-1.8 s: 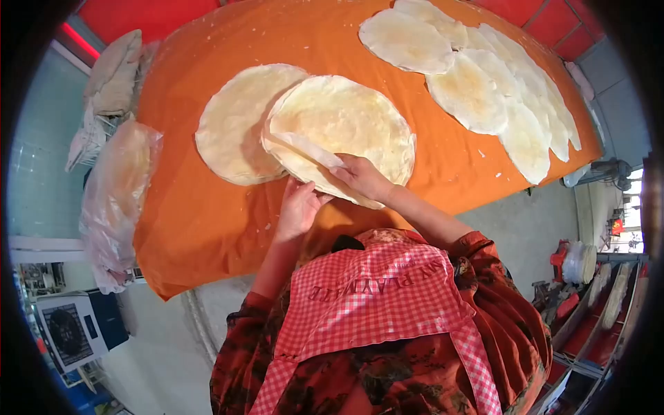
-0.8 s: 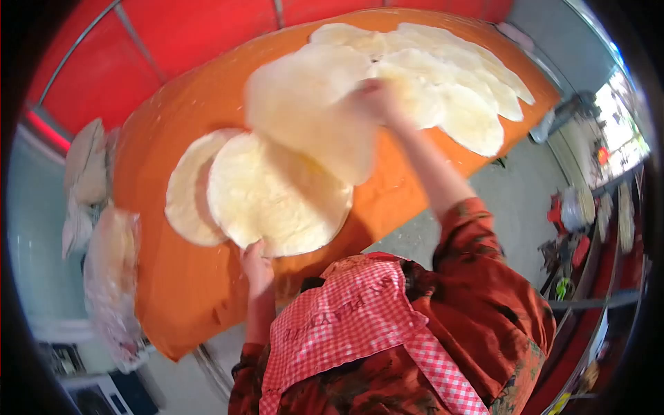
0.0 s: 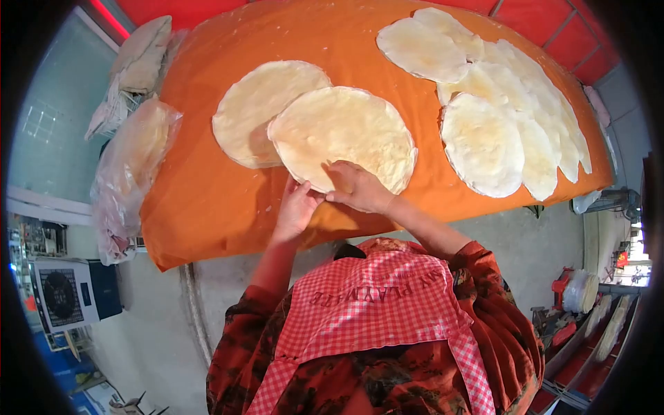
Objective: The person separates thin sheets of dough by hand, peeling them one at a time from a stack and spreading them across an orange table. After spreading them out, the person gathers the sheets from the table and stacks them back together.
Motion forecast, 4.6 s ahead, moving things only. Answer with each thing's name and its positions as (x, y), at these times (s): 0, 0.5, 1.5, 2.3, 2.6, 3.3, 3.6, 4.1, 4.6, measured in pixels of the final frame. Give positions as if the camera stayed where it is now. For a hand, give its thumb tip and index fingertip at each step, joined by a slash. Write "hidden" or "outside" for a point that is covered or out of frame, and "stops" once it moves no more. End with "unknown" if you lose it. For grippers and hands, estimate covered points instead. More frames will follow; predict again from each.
thin round dough sheet: (342, 143) (343, 145) (339, 129) (438, 106) stops
thin round dough sheet: hidden hidden (339, 168) (341, 124) (347, 34) (364, 30) stops
thin round dough sheet: (261, 110) (261, 110) (261, 110) (261, 110) (261, 110) (261, 110) (260, 110) (261, 117) (300, 144)
left hand: (308, 182)/(305, 164) (295, 183)/(304, 164) (303, 180)/(302, 173) (291, 159)/(299, 153) (295, 179)/(292, 175) (296, 177)/(291, 171) (288, 182)/(287, 178) (228, 183)/(248, 170) (245, 163)/(263, 152)
right hand: (330, 196)/(330, 164) (322, 191)/(328, 168) (341, 113)/(340, 114) (341, 148)/(335, 138) outside (323, 106)/(335, 97) (284, 159)/(273, 139) (319, 130)/(306, 131) (289, 205)/(285, 167)

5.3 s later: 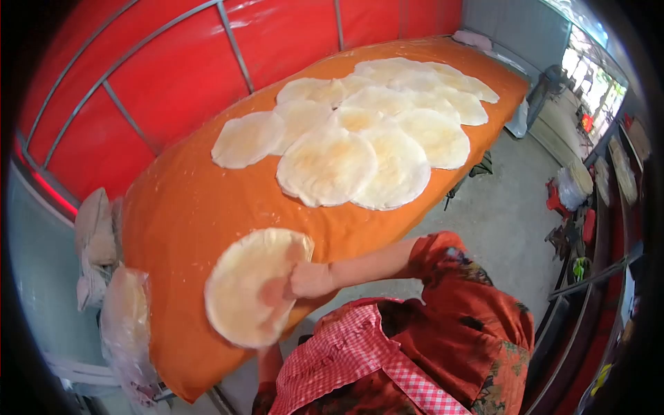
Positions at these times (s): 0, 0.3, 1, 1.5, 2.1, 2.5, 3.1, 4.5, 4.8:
thin round dough sheet: (257, 286) (214, 276) (223, 264) (223, 263) (227, 260) (231, 258) (250, 187) stops
left hand: (227, 301)/(243, 283) (187, 286)/(201, 264) (199, 307)/(212, 291) (221, 305)/(217, 291) (225, 303)/(219, 291) (222, 301)/(217, 296) (198, 320)/(203, 308) (207, 318)/(200, 306) (201, 317)/(197, 309)
right hand: (292, 292)/(292, 292) (256, 273)/(246, 273) (226, 304)/(223, 294) (227, 295)/(226, 287) (226, 294)/(223, 286) (217, 299)/(218, 291) (259, 152)/(260, 139) (190, 310)/(198, 306) (200, 301)/(200, 297)

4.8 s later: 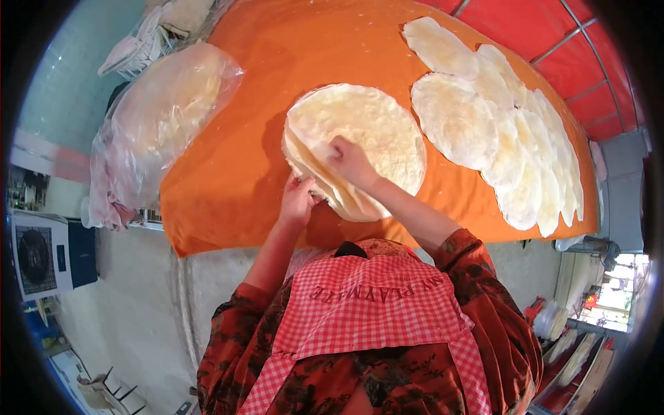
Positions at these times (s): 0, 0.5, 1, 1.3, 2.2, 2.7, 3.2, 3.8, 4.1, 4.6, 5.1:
thin round dough sheet: (355, 148) (405, 101) (461, 172) (460, 167) (463, 172) stops
thin round dough sheet: hidden (345, 157) (345, 154) (342, 154) (349, 138) (311, 98) (324, 152) (325, 148) (327, 141) (323, 144) (323, 135)
left hand: (313, 177)/(310, 162) (304, 174)/(303, 166) (302, 175)/(303, 173) (300, 176)/(301, 176) (298, 152)/(305, 150) (253, 160)/(277, 146) (255, 172)/(275, 158) (282, 184)/(282, 175) (275, 186)/(279, 178) (278, 191)/(281, 184) (269, 180)/(278, 181)
right hand: (329, 159)/(328, 153) (447, 86)/(441, 84) (502, 197)/(503, 197) (511, 159)/(512, 156) (356, 190)/(351, 174) (327, 112)/(314, 104) (379, 180)/(352, 167) (321, 150)/(315, 149) outside/(382, 7) (304, 191)/(309, 186) (291, 176)/(295, 170)

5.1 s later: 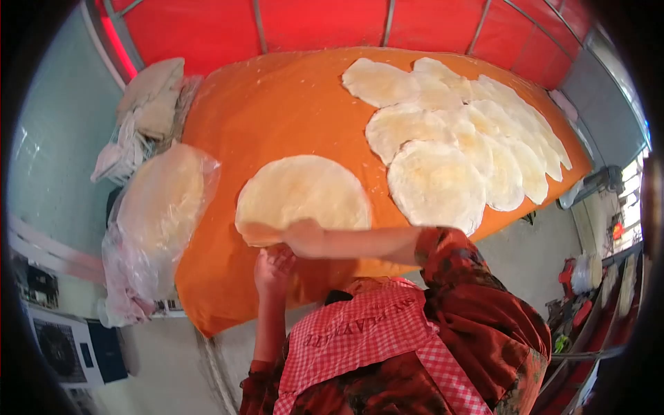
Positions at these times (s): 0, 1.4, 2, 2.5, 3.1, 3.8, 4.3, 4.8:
thin round dough sheet: (436, 187) (434, 191) (496, 151) (409, 192) (411, 190) (421, 190) (409, 191) (392, 132)
thin round dough sheet: (303, 200) (345, 113) stops
left hand: (266, 250)/(274, 249) (375, 232)/(374, 232) (376, 223)/(372, 225) (376, 225)/(389, 213) (391, 222)/(390, 213) (381, 227)/(380, 221) (386, 225)/(387, 219) (329, 245)/(323, 241)
right hand: (282, 242)/(285, 236) (480, 205)/(486, 205) (497, 120)/(493, 108) (409, 244)/(401, 218) (406, 226)/(402, 208) (460, 123)/(449, 119) (405, 233)/(398, 216) (438, 99)/(429, 96)

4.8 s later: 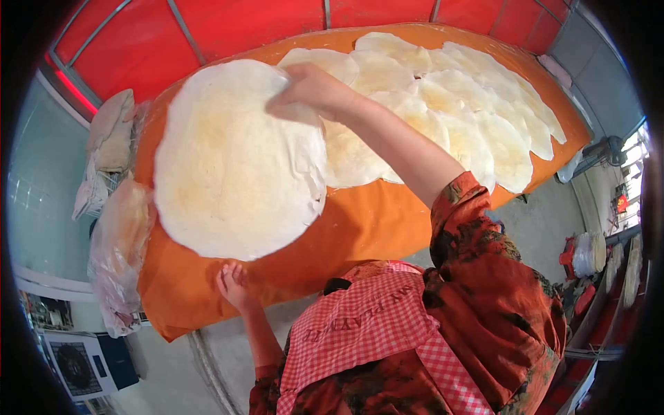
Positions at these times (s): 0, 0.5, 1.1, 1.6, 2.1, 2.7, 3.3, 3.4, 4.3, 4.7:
thin round dough sheet: (351, 150) (357, 132) (336, 61) (324, 212) (307, 194) (349, 194) (362, 189) (363, 192) (376, 212) (350, 215)
thin round dough sheet: (241, 159) (267, 200) stops
left hand: (225, 270)/(226, 265) (245, 266)/(242, 262) (247, 250)/(255, 240) (267, 233)/(287, 216) (271, 225)/(276, 212) (330, 240)/(331, 231) (320, 257)/(320, 247) (321, 258)/(322, 248) (321, 225)/(318, 217) (278, 222)/(277, 214)
right hand: (275, 105)/(272, 102) (391, 143)/(401, 141) (317, 67)/(310, 58) (384, 241)/(377, 243) (388, 161)/(376, 160) (341, 239)/(338, 228) (426, 37)/(419, 35) (415, 34)/(411, 33) (327, 251)/(338, 223) (421, 173)/(413, 163)

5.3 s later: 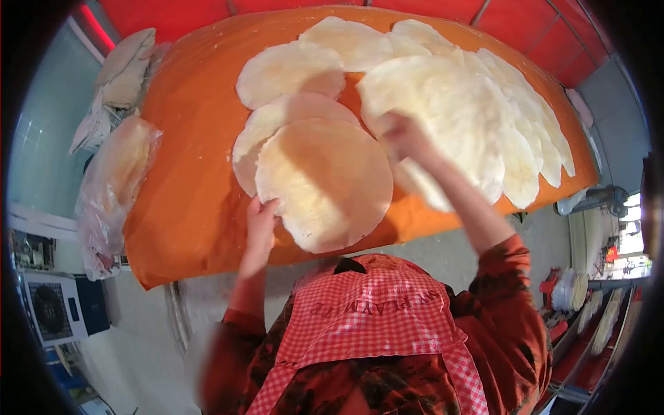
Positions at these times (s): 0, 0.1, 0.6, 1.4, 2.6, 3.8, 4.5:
thin round dough sheet: (345, 44) (345, 44) (345, 44) (345, 44) (345, 44) (345, 46) (308, 1)
thin round dough sheet: (353, 174) (346, 165) (341, 179) (328, 104) (228, 120) (236, 119) (236, 119)
left hand: (278, 199)/(276, 190) (289, 198)/(287, 188) (307, 205)/(302, 190) (240, 220)/(238, 218) (242, 215)/(238, 213) (240, 216)/(236, 213) (256, 187)/(255, 182)
right hand: (384, 136)/(379, 126) (330, 172)/(328, 165) (298, 178)/(299, 176) (294, 52)/(287, 46) (256, 78)/(255, 69) (376, 64)/(379, 65) (321, 19)/(313, 9)

